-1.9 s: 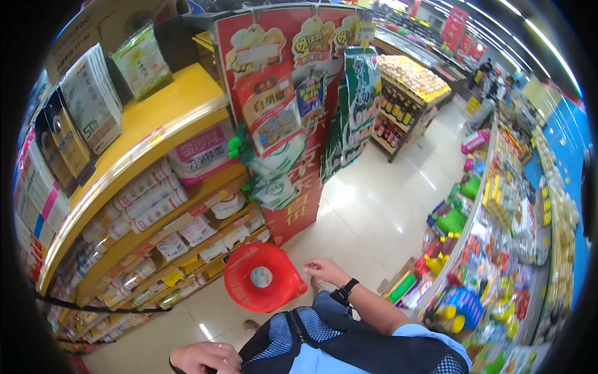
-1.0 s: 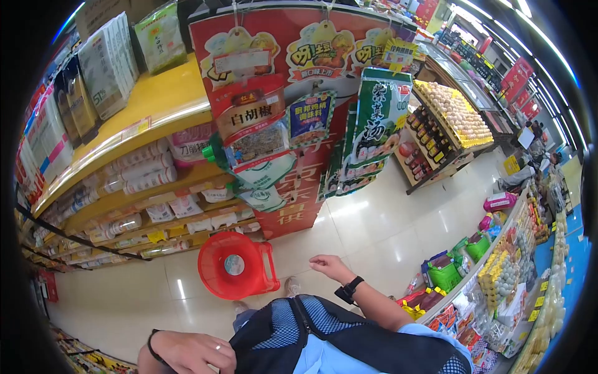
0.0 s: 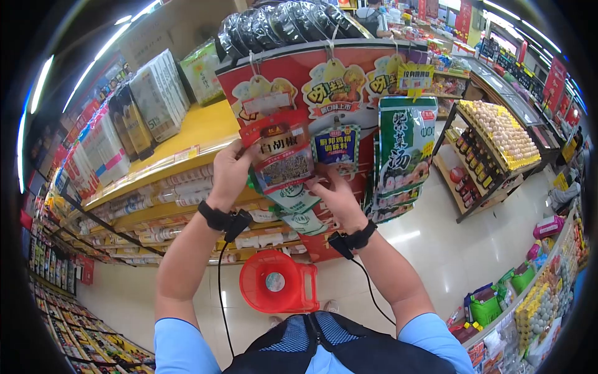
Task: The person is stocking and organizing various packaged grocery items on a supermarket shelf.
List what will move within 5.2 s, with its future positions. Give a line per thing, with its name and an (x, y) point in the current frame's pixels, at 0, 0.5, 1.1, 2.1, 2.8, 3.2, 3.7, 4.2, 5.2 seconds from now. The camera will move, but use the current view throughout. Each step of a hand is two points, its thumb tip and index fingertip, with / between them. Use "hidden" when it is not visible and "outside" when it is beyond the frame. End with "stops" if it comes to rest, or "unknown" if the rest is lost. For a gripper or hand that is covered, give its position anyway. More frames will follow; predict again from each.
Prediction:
red white-pepper packet: (278, 151) (286, 267) (263, 302) (254, 278) hidden hidden hidden hidden hidden
green and white spouted MSG pouch: (291, 195) (291, 195) (291, 195) (291, 195) (282, 180) (272, 252) (269, 285) (265, 281) (252, 268)
green and white spouted MSG pouch: hidden hidden (287, 186) (287, 186) (287, 186) (287, 186) (287, 186) (287, 186) (274, 254)
left hand: (257, 146)/(258, 139) (265, 263)/(270, 256) (259, 304)/(263, 303) (247, 288)/(250, 289) (280, 196)/(277, 187) (272, 257)/(274, 250) (268, 287)/(268, 287) (261, 235)/(261, 231) (276, 265)/(280, 257)
right hand: (311, 181)/(314, 167) (297, 272)/(290, 261) (315, 314)/(321, 308) (312, 288)/(319, 282) (310, 202)/(314, 193) (304, 257)/(304, 252) (349, 303)/(356, 298) (333, 303)/(340, 297) (296, 265)/(295, 265)

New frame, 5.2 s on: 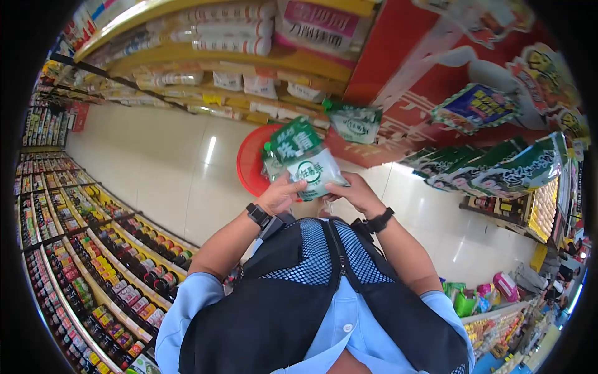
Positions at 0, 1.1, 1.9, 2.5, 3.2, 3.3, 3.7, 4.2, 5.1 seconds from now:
green and white spouted MSG pouch: (306, 159) (276, 160) (276, 160) (276, 160) hidden hidden hidden hidden hidden
green and white spouted MSG pouch: (355, 122) (354, 119) (352, 141) (280, 182) (281, 162) (275, 148) (275, 148) (275, 148) hidden
green and white spouted MSG pouch: (361, 130) (361, 130) (361, 130) (361, 130) (361, 130) (361, 130) (351, 130) (345, 135) (276, 162)
left hand: (306, 180)/(311, 165) (329, 124)/(326, 111) (343, 139)/(346, 124) (282, 188)/(284, 186) (288, 157)/(286, 154) (312, 150)/(309, 139) (345, 126)/(339, 119) (336, 133)/(341, 131) (260, 162)/(256, 160)
right hand: (328, 187)/(325, 182) (340, 223)/(345, 222) (358, 164)/(362, 146) (343, 216)/(349, 207) (334, 229)/(341, 225) (341, 228)/(349, 224) (370, 221)/(372, 222) (377, 221)/(380, 221) (349, 229)/(356, 227)

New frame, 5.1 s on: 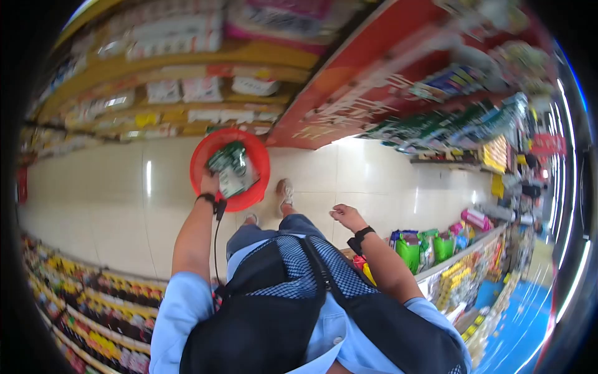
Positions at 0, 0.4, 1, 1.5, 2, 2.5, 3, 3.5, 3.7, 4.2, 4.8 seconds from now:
green seaweed soup packet: (491, 122) (491, 122) (487, 115) (498, 120) (524, 155) (336, 161) (215, 187) (217, 173) stops
green seaweed soup packet: hidden hidden (475, 166) (475, 166) (478, 120) (350, 213) (306, 196) (280, 196) (258, 175) (253, 162) (253, 162)
green seaweed soup packet: hidden hidden hidden hidden hidden (436, 133) (436, 133) (436, 133) (436, 133) (436, 133) (430, 121)
left hand: (217, 173)/(211, 173) (253, 196)/(253, 188) (462, 141)/(454, 120) (481, 143)/(475, 127) (492, 188)/(497, 169) (331, 191)/(327, 171) (209, 197)/(212, 195) (211, 207)/(202, 209) (212, 223)/(205, 223) (234, 217)/(232, 217) (430, 148)/(425, 136)
right hand: (331, 213)/(335, 210) (341, 223)/(345, 217) (485, 152)/(480, 141) (487, 152)/(488, 139) (490, 175)/(497, 159) (373, 200)/(359, 173) (319, 203)/(316, 189) (290, 201)/(287, 189) (268, 179)/(263, 167) (310, 213)/(312, 206) (439, 151)/(443, 143)

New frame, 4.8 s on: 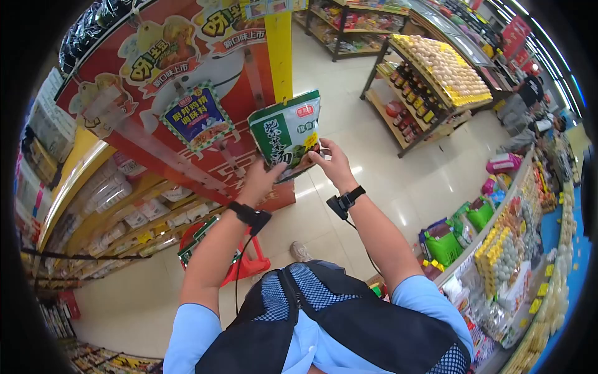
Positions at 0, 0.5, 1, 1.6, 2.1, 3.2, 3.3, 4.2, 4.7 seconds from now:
green seaweed soup packet: (288, 134) (257, 193) (197, 271) (197, 262) stops
green seaweed soup packet: hidden (290, 137) (281, 150) (288, 149) (293, 143) (213, 243) (209, 243) (215, 241) (215, 241)
left hand: (282, 165)/(277, 156) (247, 222)/(241, 209) (194, 282)/(193, 279) (192, 276)/(181, 274) (207, 272)/(203, 262) (208, 254)/(197, 249) (208, 255)/(194, 246) (248, 263)/(241, 253) (243, 287)/(240, 279)
right hand: (312, 154)/(321, 140) (320, 161)/(326, 147) (285, 169)/(292, 164) (286, 173)/(292, 165) (291, 173)/(288, 165) (303, 271)/(309, 262) (303, 273)/(310, 264) (299, 159)/(313, 138) (307, 157)/(306, 148)

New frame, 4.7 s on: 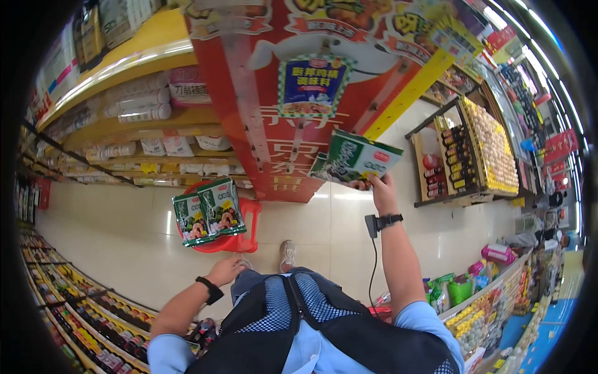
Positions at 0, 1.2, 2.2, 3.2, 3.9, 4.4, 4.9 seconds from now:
green seaweed soup packet: (358, 160) (189, 217) stops
green seaweed soup packet: (309, 170) (309, 170) (340, 168) (331, 185) (316, 208) (233, 226) (203, 230)
yellow plastic hanging strip: (409, 93) (409, 93) (409, 93) (433, 159) (403, 121) stops
left hand: (243, 269)/(241, 259) (182, 224)/(181, 222) (208, 222)/(206, 217) (224, 250)/(224, 249) (285, 217)/(285, 196) (224, 235)/(226, 222) (189, 238)/(197, 236)
right hand: (370, 176)/(372, 168) (275, 271)/(283, 265) (352, 172)/(375, 167) (362, 186)/(362, 180) (339, 207)/(338, 201) (261, 242)/(261, 236) (222, 239)/(225, 238)

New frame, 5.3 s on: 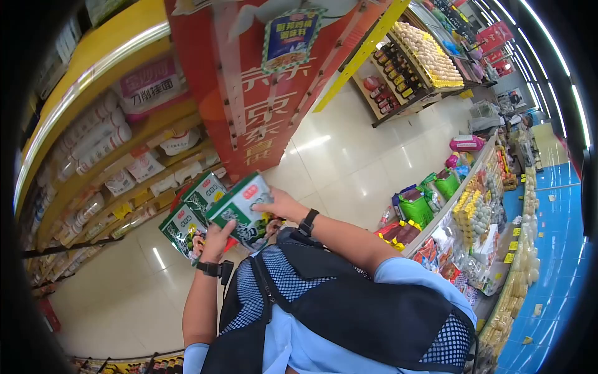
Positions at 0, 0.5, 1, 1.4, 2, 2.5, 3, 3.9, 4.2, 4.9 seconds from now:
green seaweed soup packet: (245, 211) (332, 151) (343, 144) (355, 155) (337, 148) (341, 140) (343, 140) (339, 142) (337, 143) (322, 123)
yellow plastic hanging strip: (363, 54) (363, 54) (363, 54) (361, 60) (351, 65) (349, 58) (347, 57) (339, 63) (334, 65) (363, 49)
left hand: (232, 223)/(234, 216) (266, 209)/(262, 209) (307, 120)/(301, 110) (351, 93)/(348, 98) (341, 104)/(339, 115) (342, 109)/(338, 114) (345, 111)/(343, 110) (342, 110)/(343, 102) (333, 113)/(334, 106) (240, 227)/(235, 225)
right hand: (254, 207)/(255, 194) (342, 142)/(338, 145) (352, 134)/(347, 135) (365, 146)/(360, 146) (349, 140)/(348, 142) (353, 129)/(350, 131) (354, 129)/(351, 134) (350, 127)/(347, 134) (346, 132)/(345, 137) (337, 121)/(335, 117)

